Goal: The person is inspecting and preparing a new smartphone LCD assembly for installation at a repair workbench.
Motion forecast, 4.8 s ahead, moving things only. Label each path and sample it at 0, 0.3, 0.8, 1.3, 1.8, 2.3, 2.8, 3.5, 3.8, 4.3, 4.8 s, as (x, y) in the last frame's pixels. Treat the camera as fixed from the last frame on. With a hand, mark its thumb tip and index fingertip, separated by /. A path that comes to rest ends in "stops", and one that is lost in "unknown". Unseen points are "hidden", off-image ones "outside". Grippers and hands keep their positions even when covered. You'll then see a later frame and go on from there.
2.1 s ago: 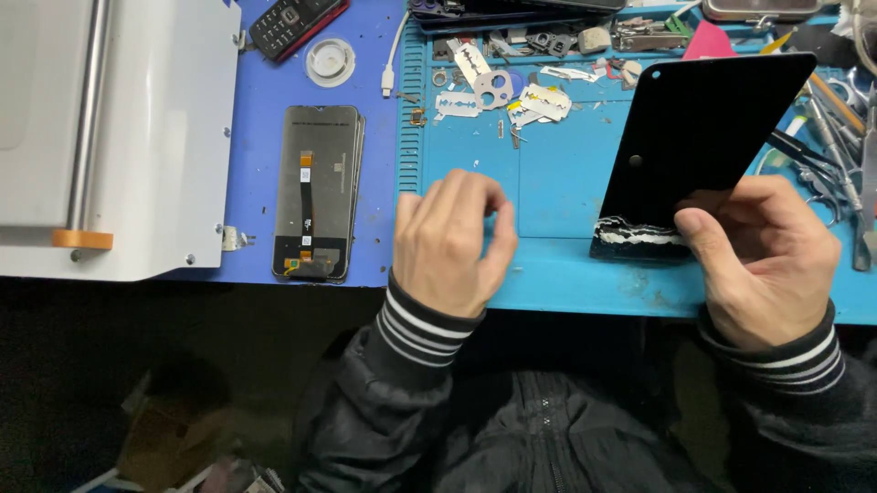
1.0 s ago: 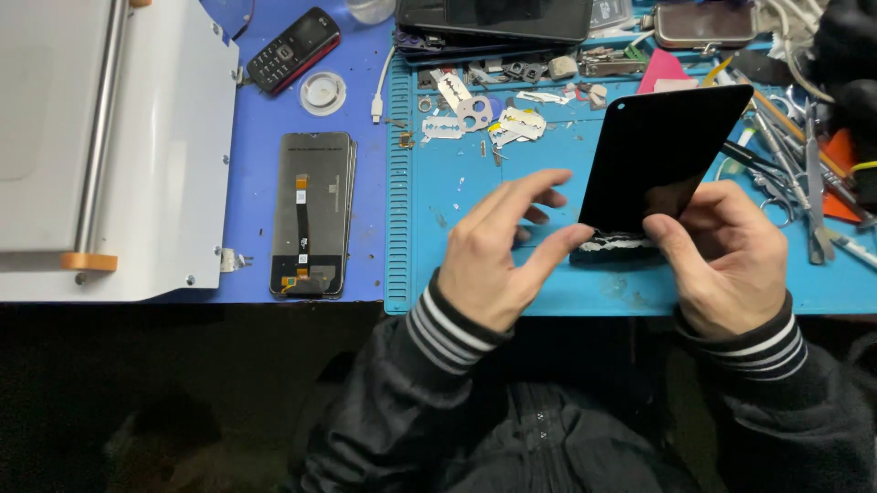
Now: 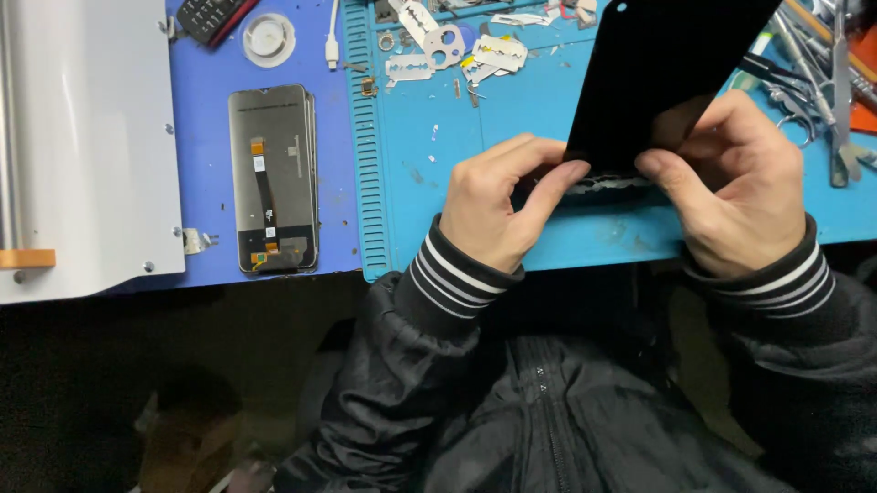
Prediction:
black smartphone LCD screen with punch-hole: (655, 79) (641, 78) (649, 83) (644, 73) (643, 88) (629, 122) (634, 117) (635, 118) (639, 116) (640, 91) (638, 84)
left hand: (580, 165)/(579, 164) (571, 150)/(584, 146) (576, 160)/(580, 162) (558, 157)/(559, 174) (576, 158)/(556, 178) (581, 155)/(563, 185) (600, 179)/(596, 175) (573, 159)/(577, 178) (577, 181)/(575, 192) (571, 159)/(571, 166) (571, 181)/(573, 171)
right hand: (647, 155)/(679, 139) (643, 146)/(669, 129) (644, 160)/(671, 139) (582, 150)/(649, 58) (597, 174)/(625, 98) (596, 192)/(618, 113) (603, 182)/(628, 110) (595, 191)/(622, 137) (595, 193)/(612, 136) (586, 193)/(614, 122) (581, 168)/(617, 116)

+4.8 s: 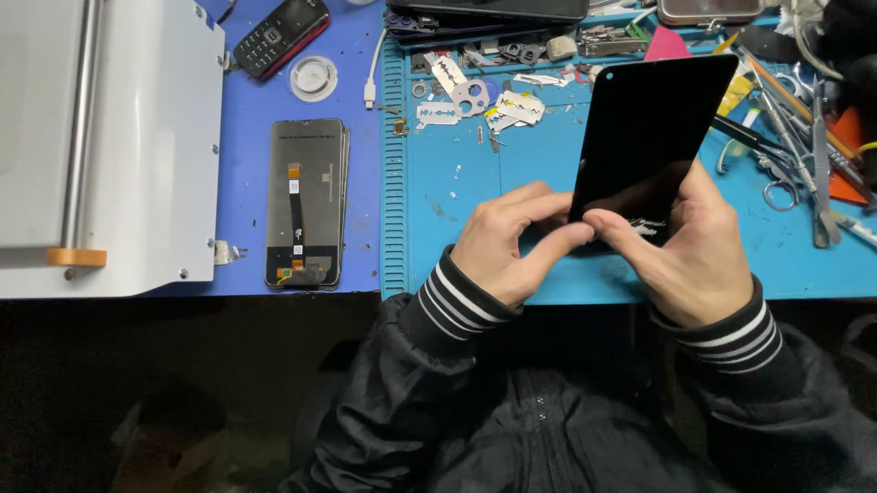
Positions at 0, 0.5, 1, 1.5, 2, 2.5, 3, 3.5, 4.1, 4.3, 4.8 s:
left hand: (587, 228)/(588, 219) (571, 227)/(569, 229) (578, 216)/(580, 215) (577, 210)/(583, 215) (590, 238)/(589, 220) (584, 231)/(582, 223) (580, 213)/(583, 215) (576, 209)/(580, 224) (596, 231)/(592, 218) (590, 214)/(580, 221) (582, 211)/(582, 222)
right hand: (593, 216)/(628, 172) (588, 204)/(621, 179) (594, 228)/(622, 176) (589, 233)/(630, 169) (590, 221)/(632, 164) (595, 217)/(629, 181) (591, 252)/(617, 167) (594, 231)/(631, 162) (601, 231)/(634, 164) (602, 244)/(624, 167) (601, 238)/(629, 185)

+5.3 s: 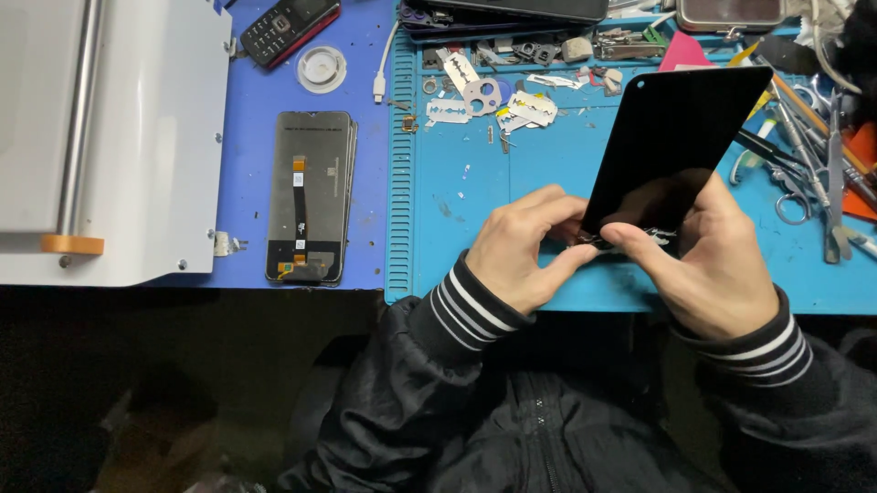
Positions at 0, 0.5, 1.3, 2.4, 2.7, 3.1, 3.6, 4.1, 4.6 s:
black smartphone LCD screen with punch-hole: (669, 156) (667, 161) (670, 158) (665, 166) (665, 167) (664, 168) (661, 166) (656, 180) (647, 176)
left hand: (596, 248)/(597, 223) (596, 236)/(591, 226) (596, 250)/(599, 223) (589, 239)/(594, 225) (598, 247)/(601, 230) (586, 243)/(592, 227) (601, 226)/(586, 233) (617, 232)/(595, 243) (615, 240)/(600, 241)
right hand: (609, 233)/(640, 187) (611, 224)/(638, 193) (610, 234)/(644, 172) (606, 240)/(631, 192) (604, 241)/(653, 169) (604, 239)/(630, 203) (612, 251)/(634, 194) (627, 250)/(633, 212) (627, 243)/(633, 220)

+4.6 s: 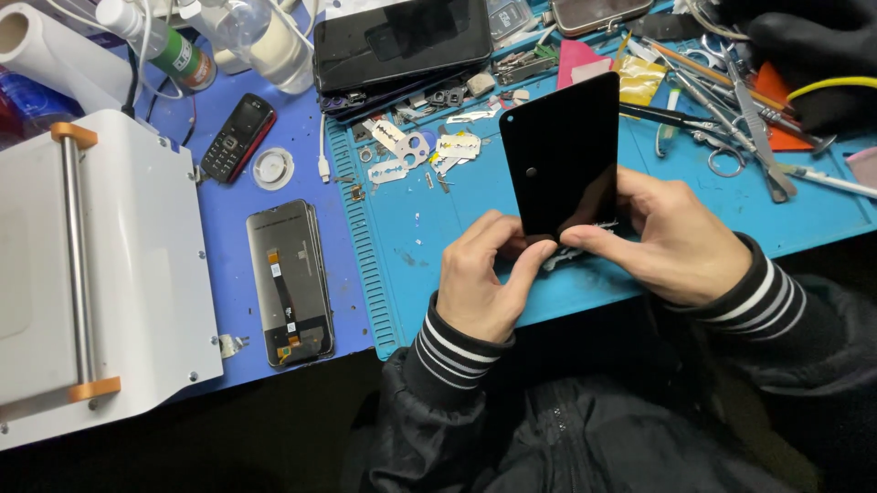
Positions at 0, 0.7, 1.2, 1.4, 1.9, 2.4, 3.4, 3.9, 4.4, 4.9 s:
right hand: (569, 238)/(569, 215) (577, 244)/(571, 207) (575, 246)/(580, 212) (570, 245)/(570, 198) (580, 242)/(573, 206) (582, 241)/(578, 205) (568, 239)/(586, 212) (566, 229)/(590, 210) (571, 229)/(592, 213) (582, 238)/(589, 194)

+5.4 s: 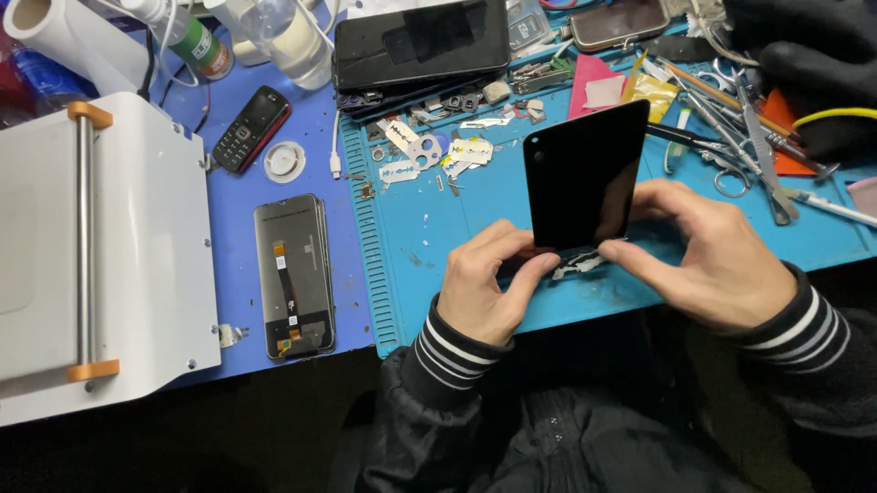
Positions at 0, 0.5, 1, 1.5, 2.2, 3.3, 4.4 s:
right hand: (608, 252)/(609, 208) (608, 256)/(604, 226) (608, 242)/(614, 215) (607, 237)/(620, 209) (617, 246)/(621, 224) (620, 242)/(619, 224) (615, 267)/(602, 222)

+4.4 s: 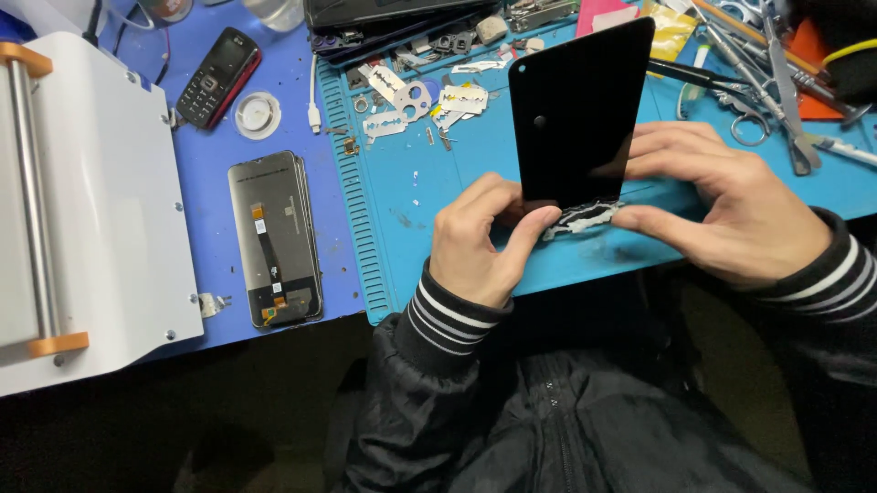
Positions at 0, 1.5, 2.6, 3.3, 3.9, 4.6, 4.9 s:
black smartphone LCD screen with punch-hole: (578, 130) (577, 141) (580, 154) (579, 148) (582, 136) (586, 137) (590, 142)
left hand: (553, 208)/(538, 213) (557, 208)/(528, 223) (559, 215)/(528, 232) (559, 214)/(530, 227) (558, 213)/(535, 221) stops
right hand: (619, 225)/(607, 176) (607, 206)/(613, 180) (610, 197)/(615, 195) (603, 195)/(605, 182) (600, 195)/(608, 188) (600, 210)/(612, 193) (611, 233)/(606, 198)

